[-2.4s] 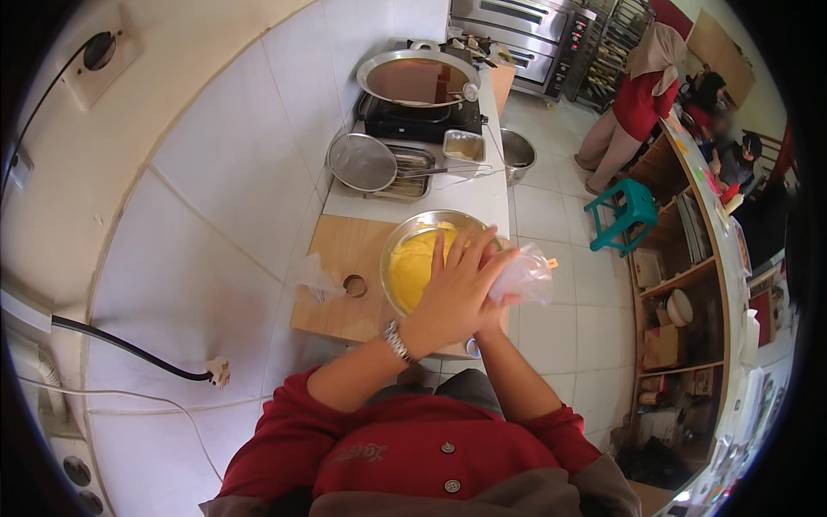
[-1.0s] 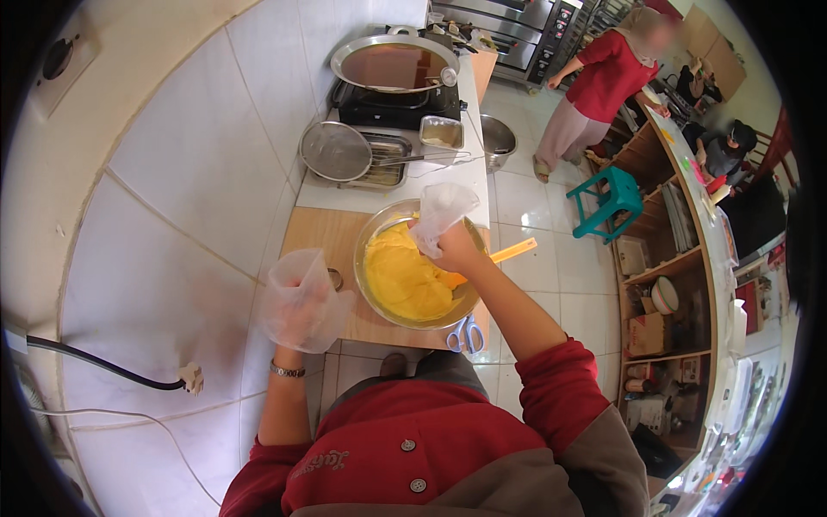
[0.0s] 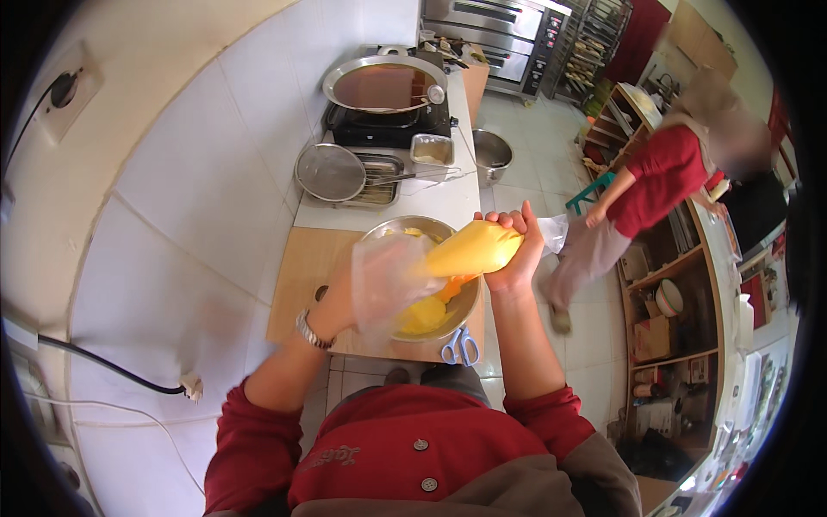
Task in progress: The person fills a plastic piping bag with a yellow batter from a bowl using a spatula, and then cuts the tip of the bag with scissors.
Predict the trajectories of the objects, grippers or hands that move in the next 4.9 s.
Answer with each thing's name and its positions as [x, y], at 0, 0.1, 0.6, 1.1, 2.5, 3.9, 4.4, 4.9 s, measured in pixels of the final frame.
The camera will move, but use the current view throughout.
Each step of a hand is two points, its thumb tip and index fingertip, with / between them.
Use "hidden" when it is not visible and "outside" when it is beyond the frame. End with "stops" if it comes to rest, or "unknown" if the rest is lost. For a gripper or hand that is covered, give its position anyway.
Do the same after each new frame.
piping bag filled with yellow batter: [483, 248] [481, 244] [497, 238] [495, 218] [432, 219] [419, 225] [433, 231] [408, 234]
clear piping bag with metal nozzle: [390, 282] [409, 269] [449, 258] [450, 251] [416, 258] [410, 237] [437, 240] [410, 237]
left hand: [428, 273]/[421, 246] [439, 267]/[437, 249] [468, 285]/[479, 260] [489, 263]/[490, 235] [455, 239]/[443, 192] [412, 231]/[410, 203] [414, 223]/[417, 203] [422, 230]/[420, 208]
right hand: [530, 205]/[521, 235] [523, 202]/[516, 232] [516, 198]/[513, 224] [519, 157]/[514, 194] [430, 217]/[425, 190] [460, 164]/[444, 164] [444, 228]/[440, 208] [440, 219]/[448, 179]

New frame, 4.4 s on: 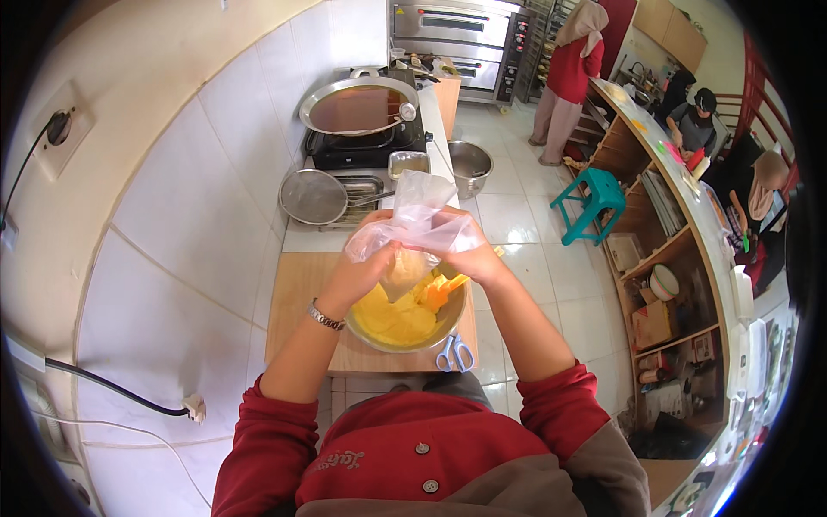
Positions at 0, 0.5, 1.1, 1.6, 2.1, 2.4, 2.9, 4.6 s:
piping bag filled with yellow batter: [411, 243] [389, 248] [431, 250] [413, 264] [405, 263] [400, 264] [405, 266] [415, 257]
clear piping bag with metal nozzle: [408, 248] [386, 249] [431, 250] [415, 263] [409, 261] [404, 263] [409, 265] [415, 257]
left hand: [392, 237]/[394, 218] [400, 243]/[397, 222] [420, 273]/[404, 224] [302, 326]/[284, 321] [310, 319]/[294, 314] stops
right hand: [420, 239]/[416, 220] [414, 230]/[420, 192] [397, 251]/[393, 238] [381, 250]/[387, 260] [378, 246]/[386, 263] [378, 245]/[382, 264] [382, 255]/[380, 256] [420, 215]/[422, 243]

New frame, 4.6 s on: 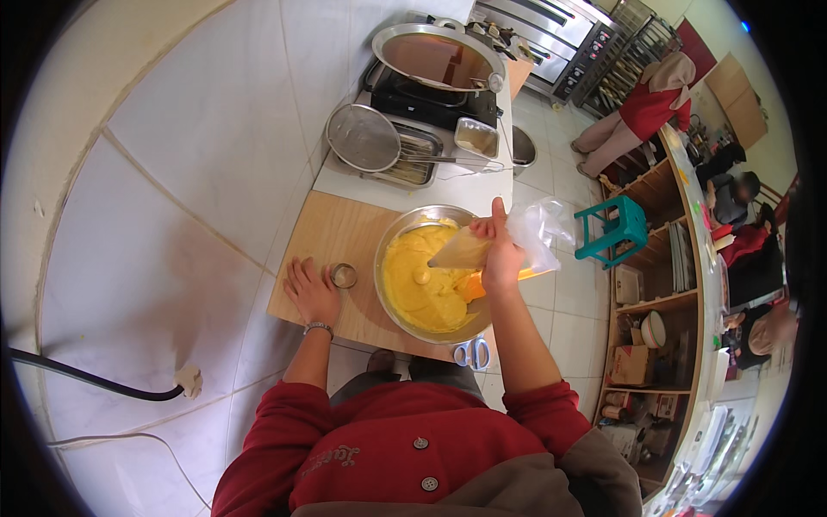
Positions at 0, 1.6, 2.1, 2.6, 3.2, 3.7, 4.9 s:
piping bag filled with yellow batter: [478, 246] [466, 275] [478, 261] [471, 261] [471, 261] [470, 261] [470, 283]
clear piping bag with metal nozzle: [478, 246] [471, 275] [483, 261] [476, 261] [475, 261] [474, 261] [467, 284]
right hand: [497, 203]/[490, 233] [441, 276]/[448, 264] [483, 226]/[476, 256] [468, 231]/[465, 255] [456, 243]/[456, 241] [455, 253]/[458, 233] [505, 239]/[506, 265]

